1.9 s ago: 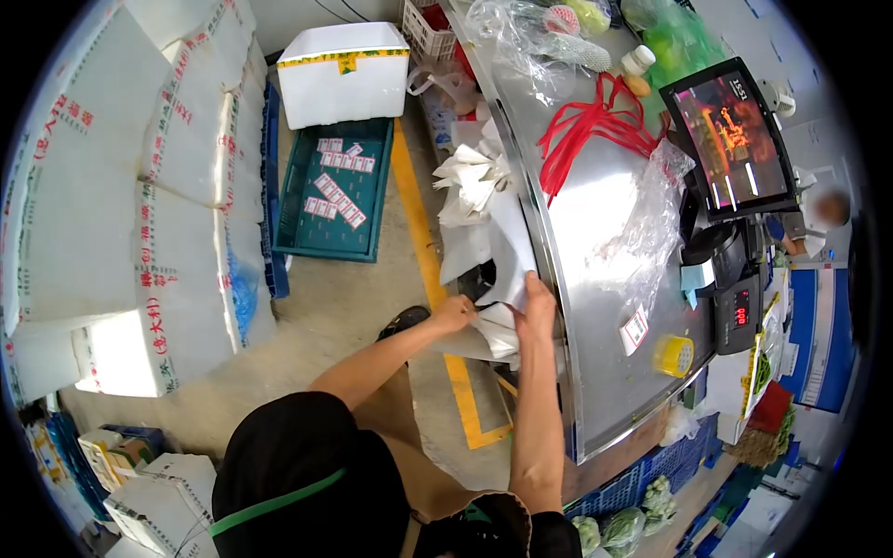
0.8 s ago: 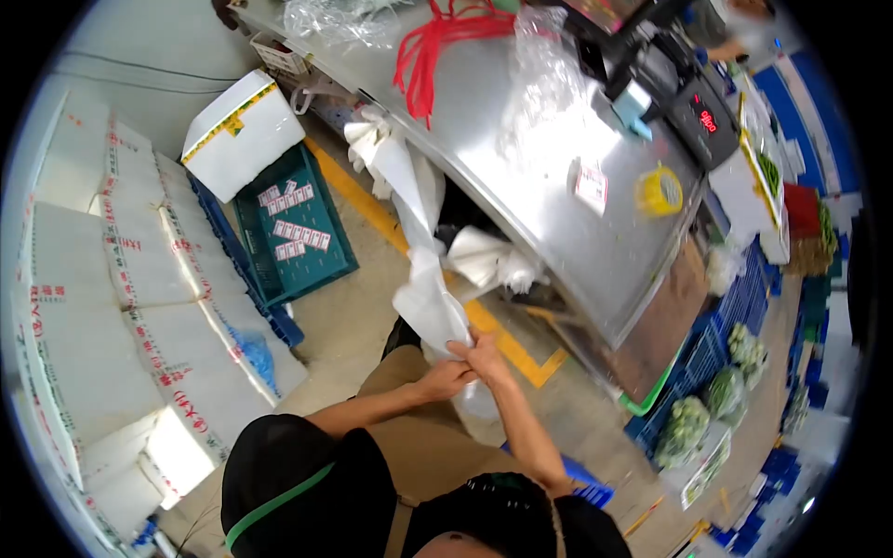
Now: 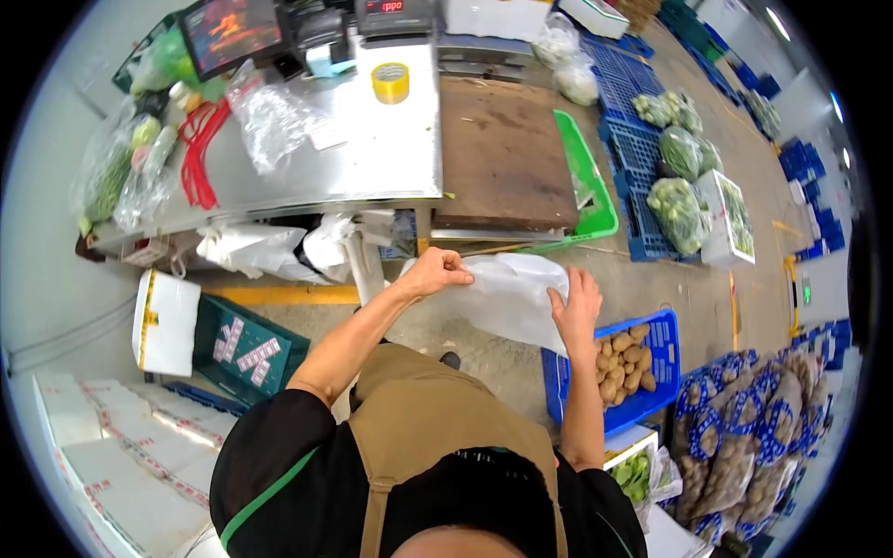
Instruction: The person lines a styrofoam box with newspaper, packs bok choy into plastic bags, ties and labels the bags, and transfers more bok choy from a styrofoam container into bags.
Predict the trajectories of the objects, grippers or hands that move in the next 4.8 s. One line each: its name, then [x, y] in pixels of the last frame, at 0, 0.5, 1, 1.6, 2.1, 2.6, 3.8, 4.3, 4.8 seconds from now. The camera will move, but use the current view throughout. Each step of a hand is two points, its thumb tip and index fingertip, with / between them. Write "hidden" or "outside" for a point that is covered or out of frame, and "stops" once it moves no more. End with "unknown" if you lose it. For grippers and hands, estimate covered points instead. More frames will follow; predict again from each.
translucent plastic bag: [516, 297] [517, 290] [522, 327] [481, 255] [539, 319] [600, 412] [621, 413] [620, 437] [619, 452]
translucent plastic bag: [481, 290] [450, 244] [150, 85] [195, 158] stops
left hand: [471, 281]/[462, 279] [413, 175]/[408, 182] [123, 133]/[126, 140] [493, 279]/[493, 274] [517, 255]/[524, 257] [629, 362]/[623, 364] [655, 347]/[651, 353] [649, 408]/[640, 408] [644, 433]/[633, 431]
right hand: [549, 288]/[567, 270] [566, 304]/[559, 303] [548, 343]/[546, 348] [507, 272]/[502, 284] [559, 370]/[556, 377] [614, 443]/[638, 439] [620, 478]/[622, 476] [621, 471]/[631, 461] [621, 469]/[632, 463]

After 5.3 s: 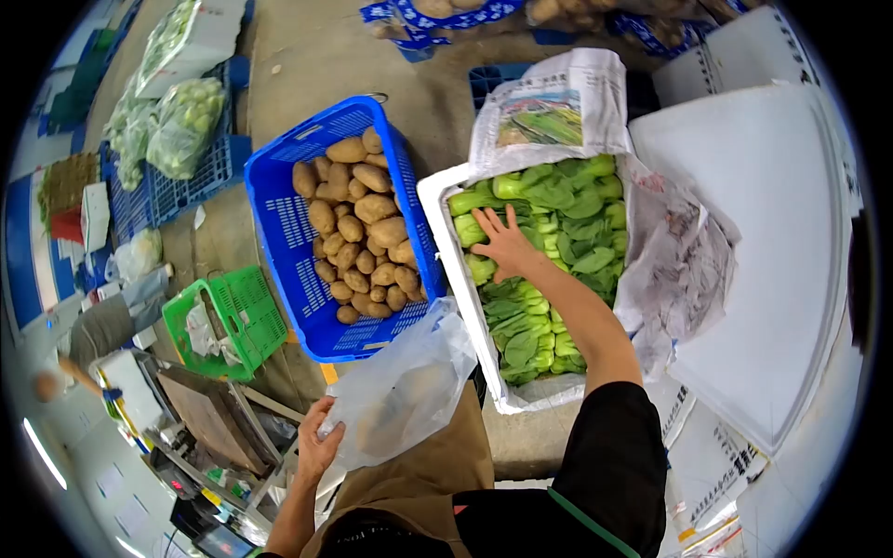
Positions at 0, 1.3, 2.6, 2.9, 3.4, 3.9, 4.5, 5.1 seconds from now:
translucent plastic bag: [402, 391] [409, 418] [195, 417] [214, 402] [186, 433] [208, 501] [228, 535] [477, 508]
handful of bok choy: [486, 246] [433, 227] [195, 322] [200, 380] [214, 403] [299, 434] [391, 426] [524, 397]
left hand: [341, 427]/[337, 421] [396, 419]/[410, 390] [159, 417]/[161, 413] [170, 402]/[173, 402] [212, 462]/[225, 459] [241, 536]/[220, 527] [199, 557]/[209, 556] [387, 526]/[425, 496]
right hand: [497, 278]/[480, 247] [412, 209]/[425, 194] [154, 352]/[159, 336] [165, 424]/[165, 392] [183, 437]/[187, 408] [246, 436]/[255, 429] [352, 379]/[361, 365] [512, 421]/[511, 401]

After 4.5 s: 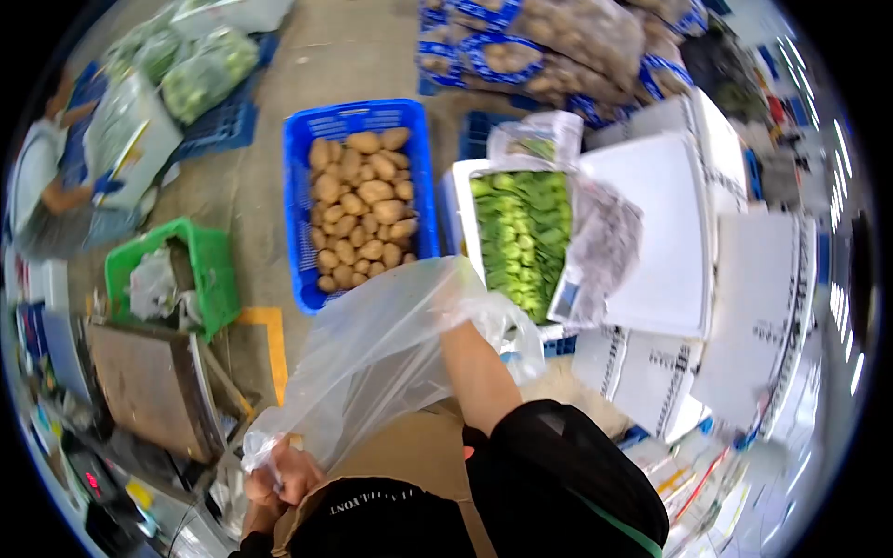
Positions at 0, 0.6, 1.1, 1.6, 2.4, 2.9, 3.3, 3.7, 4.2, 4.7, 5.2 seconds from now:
translucent plastic bag: [391, 349] [578, 281] [571, 247] [553, 238] [560, 240] [561, 247] [554, 278] [537, 250] [543, 241] [535, 238] [522, 247]
handful of bok choy: [418, 346] [534, 305] hidden hidden hidden hidden hidden hidden hidden hidden hidden
handful of bok choy: hidden [548, 228] [548, 228] [550, 222] [549, 221] [594, 297] [496, 304] [517, 305] hidden hidden hidden
handful of bok choy: hidden [516, 185] [516, 185] [516, 185] [516, 185] [516, 185] [516, 185] [516, 185] [516, 185] [531, 187] [468, 288]
left hand: [258, 477]/[308, 442] [542, 293]/[544, 287] [549, 259]/[538, 262] [521, 249]/[516, 253] [529, 245]/[531, 241] [587, 276]/[580, 277] [611, 333]/[603, 317] [553, 314]/[542, 287] [531, 287]/[518, 287] [515, 246]/[488, 255] [524, 287]/[510, 276]
right hand: [413, 277]/[411, 274] [532, 309]/[526, 298] [565, 210]/[575, 220] [563, 200]/[575, 220] [564, 203]/[574, 214] [625, 295]/[618, 269] [488, 306]/[479, 289] [460, 301]/[456, 287] [531, 199]/[530, 184] [536, 194]/[536, 178] [465, 295]/[457, 281]

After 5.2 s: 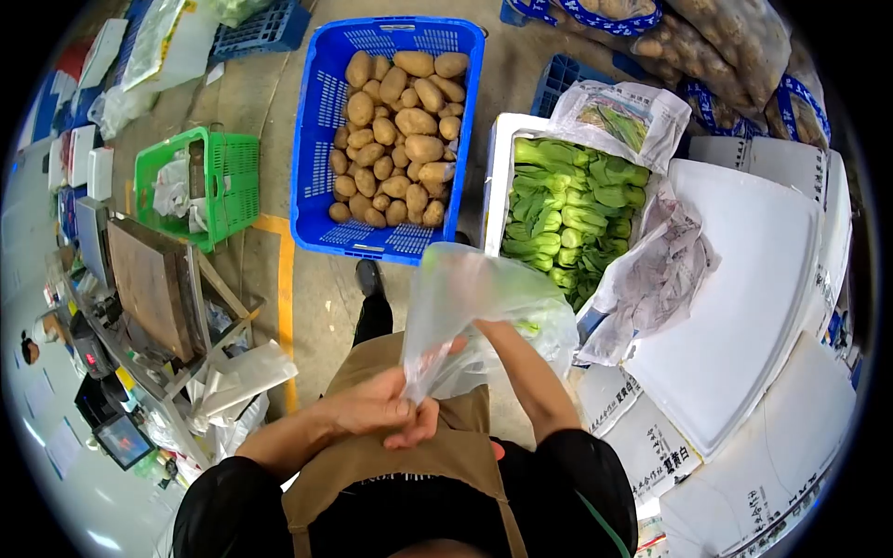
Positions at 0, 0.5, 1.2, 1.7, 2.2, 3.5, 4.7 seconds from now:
translucent plastic bag: [481, 314] [497, 303] [499, 283] [502, 270] [496, 296] [526, 350] [526, 267]
handful of bok choy: hidden [547, 151] [547, 151] [534, 163] [553, 160] [525, 320] hidden
handful of bok choy: hidden hidden hidden hidden hidden [659, 224] [620, 172]
left hand: [418, 406]/[454, 342] [385, 393]/[426, 338] [395, 371]/[428, 322] [388, 360]/[421, 322] [384, 365]/[417, 317] [453, 396]/[484, 325] [419, 350]/[421, 310]
right hand: [457, 288]/[455, 267] [544, 294]/[522, 283] [575, 172]/[595, 170] [533, 179]/[529, 149] [553, 174]/[562, 146] [512, 322]/[528, 325] [639, 170]/[628, 183]

